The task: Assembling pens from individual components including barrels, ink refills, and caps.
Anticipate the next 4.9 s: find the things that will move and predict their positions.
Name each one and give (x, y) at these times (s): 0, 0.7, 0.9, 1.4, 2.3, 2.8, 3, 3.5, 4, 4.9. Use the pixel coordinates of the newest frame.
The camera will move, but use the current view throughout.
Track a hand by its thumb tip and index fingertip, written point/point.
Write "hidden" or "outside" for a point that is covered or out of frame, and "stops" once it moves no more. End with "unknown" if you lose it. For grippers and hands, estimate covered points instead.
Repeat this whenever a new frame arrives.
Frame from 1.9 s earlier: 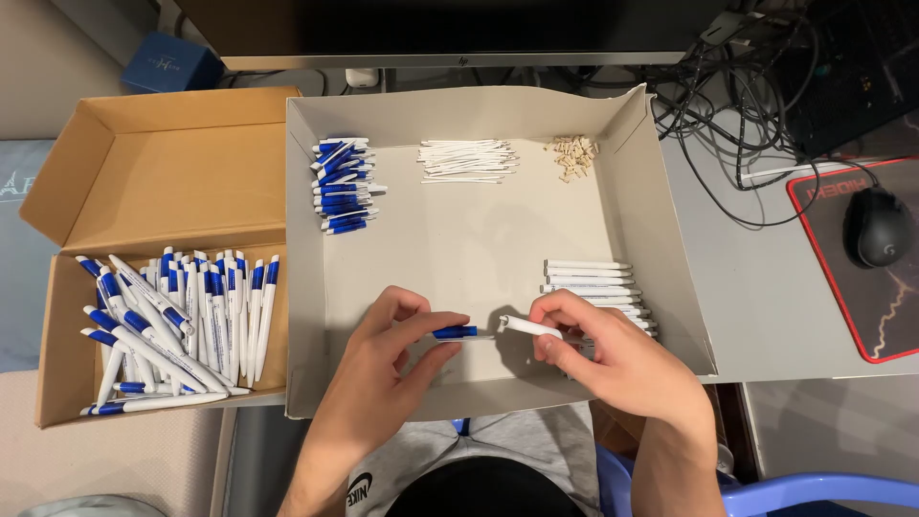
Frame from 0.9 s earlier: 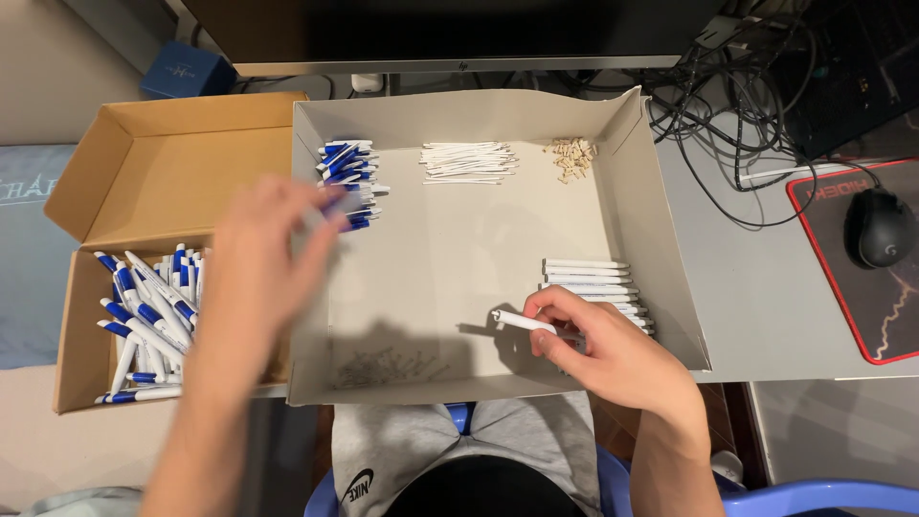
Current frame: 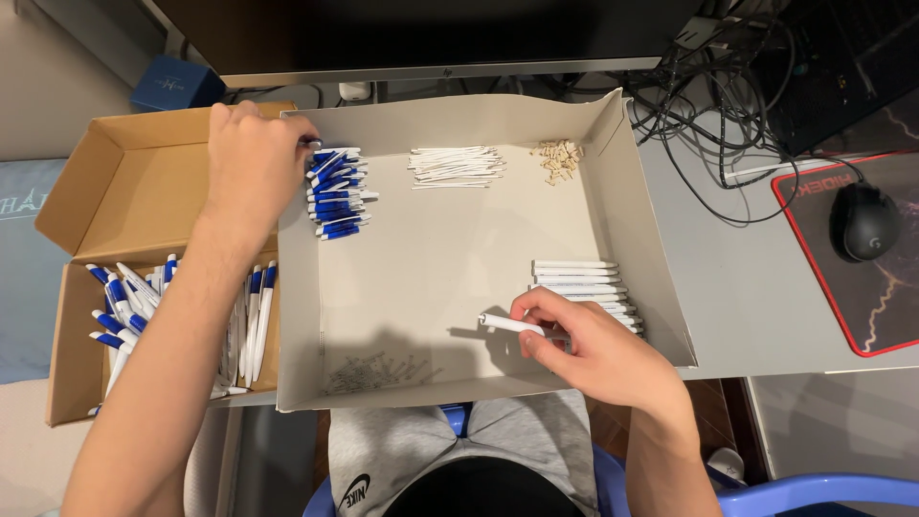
blue and white pen cap: (312, 145) (331, 150) (344, 170) (399, 224) (439, 272) (454, 283) (456, 278) hidden hidden (372, 218)
white pen barrel: (521, 327) (521, 326) (521, 326) (524, 320) (529, 310) (529, 307) (529, 309) (529, 304) (528, 301) hidden
left hand: (299, 154)/(306, 139) (320, 154)/(331, 139) (348, 176)/(357, 159) (394, 237)/(408, 219) (434, 280)/(451, 263) (442, 282)/(450, 283) (419, 288)/(465, 279) (460, 284)/(481, 250) (467, 295)/(492, 271) (361, 228)/(381, 207)
right hand: (533, 338)/(514, 328) (534, 340)/(512, 328) (534, 340)/(513, 328) (532, 334)/(516, 321) (494, 260)/(469, 295) (498, 262)/(448, 291) (496, 263)/(457, 306) (499, 256)/(458, 297) (498, 252)/(455, 310) (544, 152)/(550, 181)

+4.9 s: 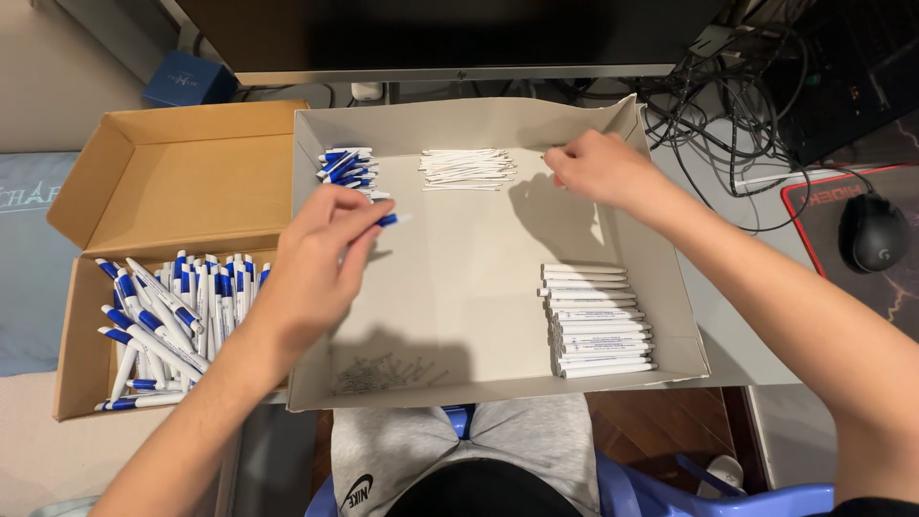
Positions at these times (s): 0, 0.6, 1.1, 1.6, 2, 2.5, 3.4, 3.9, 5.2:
blue and white pen cap: (383, 220) (333, 163) hidden hidden hidden hidden hidden hidden hidden
white pen barrel: hidden hidden (560, 209) (517, 268) (519, 300) (564, 306) (544, 313) (580, 302) hidden
thin white ink refill: hidden hidden hidden (473, 268) (465, 303) (423, 311) (433, 325) (419, 305) (397, 288)
left hand: (372, 230)/(392, 210) (323, 174)/(332, 162) (311, 150)/(317, 152) (470, 286)/(477, 259) (428, 310)/(444, 310) (382, 329)/(397, 324) (445, 337)/(446, 326) (391, 336)/(392, 327) (374, 315)/(381, 313)
right hand: (555, 157)/(559, 186) (556, 158)/(568, 167) (550, 216)/(546, 211) (512, 277)/(501, 272) (508, 305)/(512, 304) (543, 305)/(534, 304) (525, 321)/(519, 316) (575, 320)/(582, 314) (435, 338)/(443, 343)

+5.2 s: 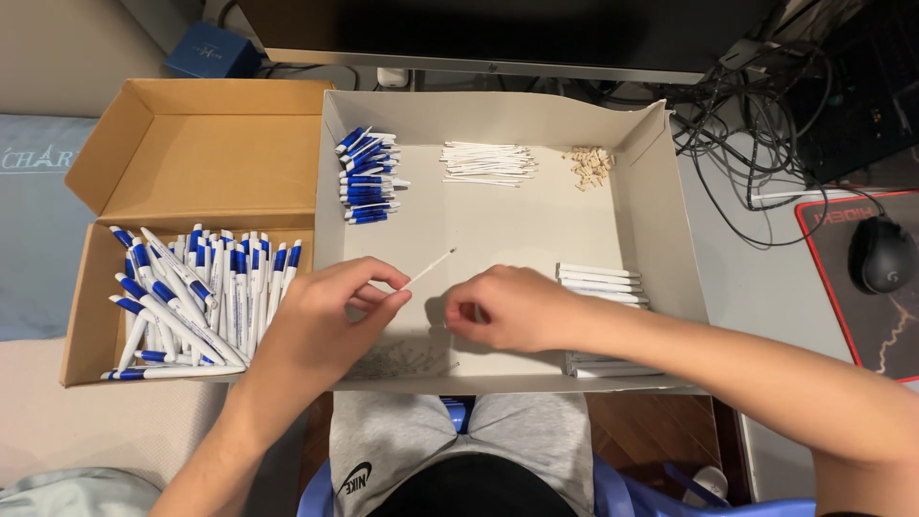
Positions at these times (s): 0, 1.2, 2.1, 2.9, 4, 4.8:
blue and white pen cap: hidden hidden hidden (281, 270) (445, 301) (444, 296)
white pen barrel: hidden hidden hidden (385, 234) (507, 286) (505, 286)
left hand: (398, 299)/(406, 297) (304, 260)/(321, 235) (293, 268)/(274, 267) (325, 267)/(308, 246) (438, 314)/(448, 295) (442, 306)/(449, 292)
right hand: (454, 326)/(461, 333) (491, 191)/(489, 186) (519, 228)/(522, 240) (554, 249)/(545, 249) (525, 286)/(521, 286) (523, 287)/(524, 289)

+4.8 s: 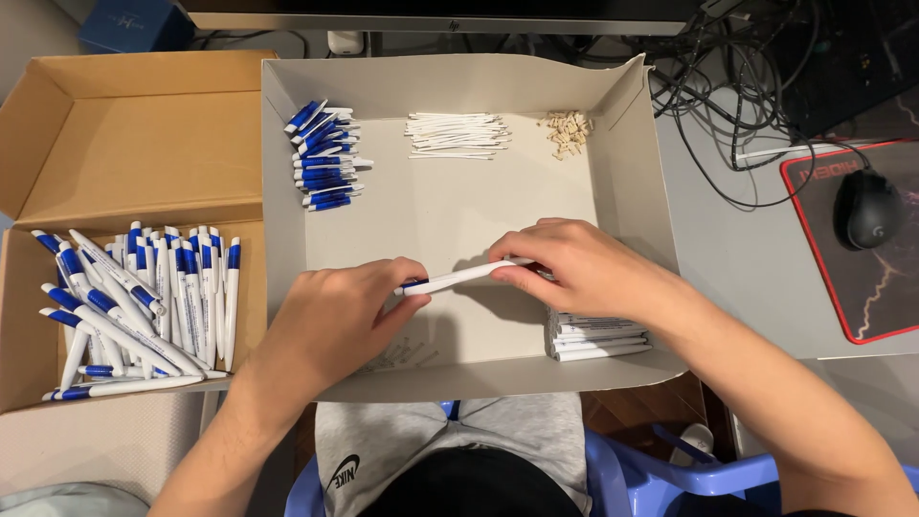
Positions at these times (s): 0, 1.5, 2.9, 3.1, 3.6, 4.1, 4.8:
left hand: (410, 297)/(417, 282) (415, 302)/(428, 302) (415, 301)/(426, 292) (416, 301)/(426, 293) (417, 301)/(423, 297) stops
right hand: (496, 271)/(497, 273) (493, 265)/(505, 281) (497, 284)/(501, 285) (492, 276)/(525, 296) (499, 290)/(515, 286) (496, 282)/(516, 296) (497, 290)/(514, 292)

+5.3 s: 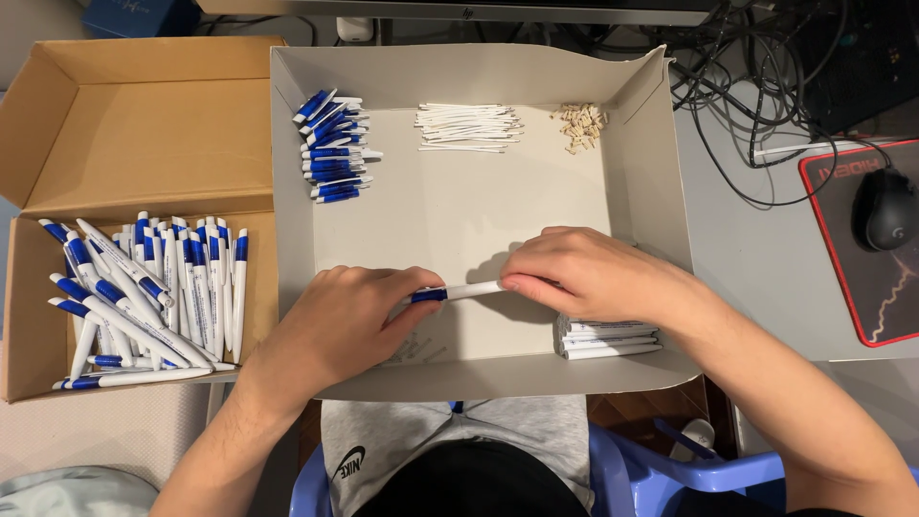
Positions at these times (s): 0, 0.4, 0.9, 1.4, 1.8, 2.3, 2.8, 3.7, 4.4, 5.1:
blue and white pen cap: (427, 294) (426, 294) (427, 294) (429, 295) (430, 290) (435, 292) (436, 291) (432, 282) (435, 269) (432, 277)
white pen barrel: (494, 287) (497, 284) (500, 286) (500, 286) (499, 281) (494, 279) (495, 277) (493, 274) (510, 261) (516, 260)
left hand: (427, 302)/(435, 298) (427, 304)/(435, 298) (427, 303)/(437, 296) (428, 302)/(438, 295) (424, 298)/(429, 298) (426, 288)/(417, 315) (416, 282)/(411, 321) (420, 277)/(412, 308) (423, 281)/(421, 278) (416, 291)/(424, 277)
right hand: (505, 278)/(535, 296) (504, 292)/(508, 284) (506, 300)/(510, 283) (508, 292)/(517, 292) (509, 284)/(493, 276) (503, 283)/(491, 281) (500, 282)/(498, 278) (504, 282)/(505, 278) (518, 275)/(508, 260) (519, 273)/(514, 259)

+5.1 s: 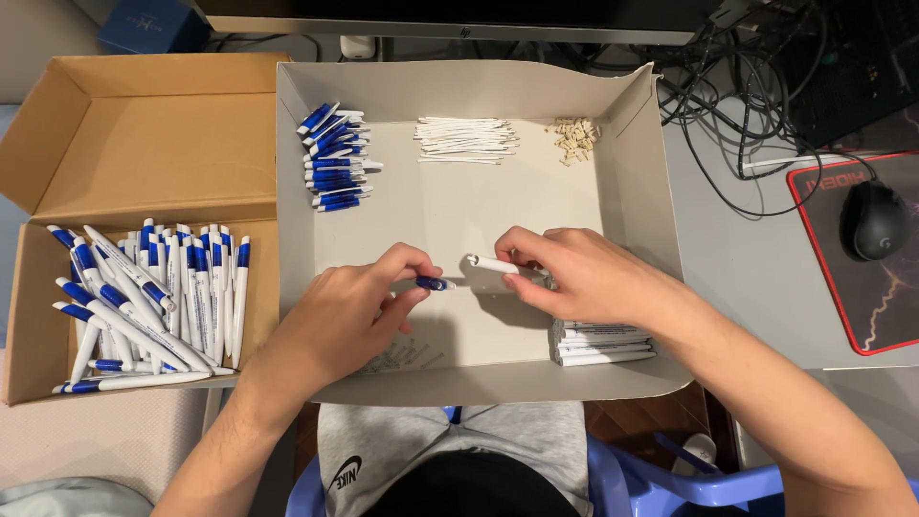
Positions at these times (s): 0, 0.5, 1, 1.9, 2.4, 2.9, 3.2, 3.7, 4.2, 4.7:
blue and white pen cap: (429, 283) (425, 278) (412, 275) (440, 310) (410, 316) (386, 320) (385, 313) (383, 314) (387, 315) (401, 320)
white pen barrel: (511, 267) (514, 264) (508, 273) (497, 295) (531, 278) (561, 250) (586, 246) (583, 247) (584, 250) hidden
thin white ink refill: hidden hidden hidden hidden (453, 310) (444, 303) (439, 286) (438, 288) (442, 286) (458, 298)
left hand: (413, 297)/(421, 283) (410, 294)/(415, 276) (412, 291)/(423, 273) (443, 329)/(435, 312) (419, 326)/(400, 325) (390, 331)/(378, 332) (373, 323)/(375, 323) (372, 331)/(372, 317) (374, 332)/(374, 318) (385, 332)/(386, 318)
right hand: (514, 279)/(509, 266) (515, 279)/(511, 268) (520, 276)/(516, 279) (508, 296)/(512, 299) (546, 289)/(526, 270) (579, 263)/(561, 242) (594, 258)/(584, 240) (595, 263)/(598, 254) (587, 270)/(594, 256) (504, 255)/(515, 306)

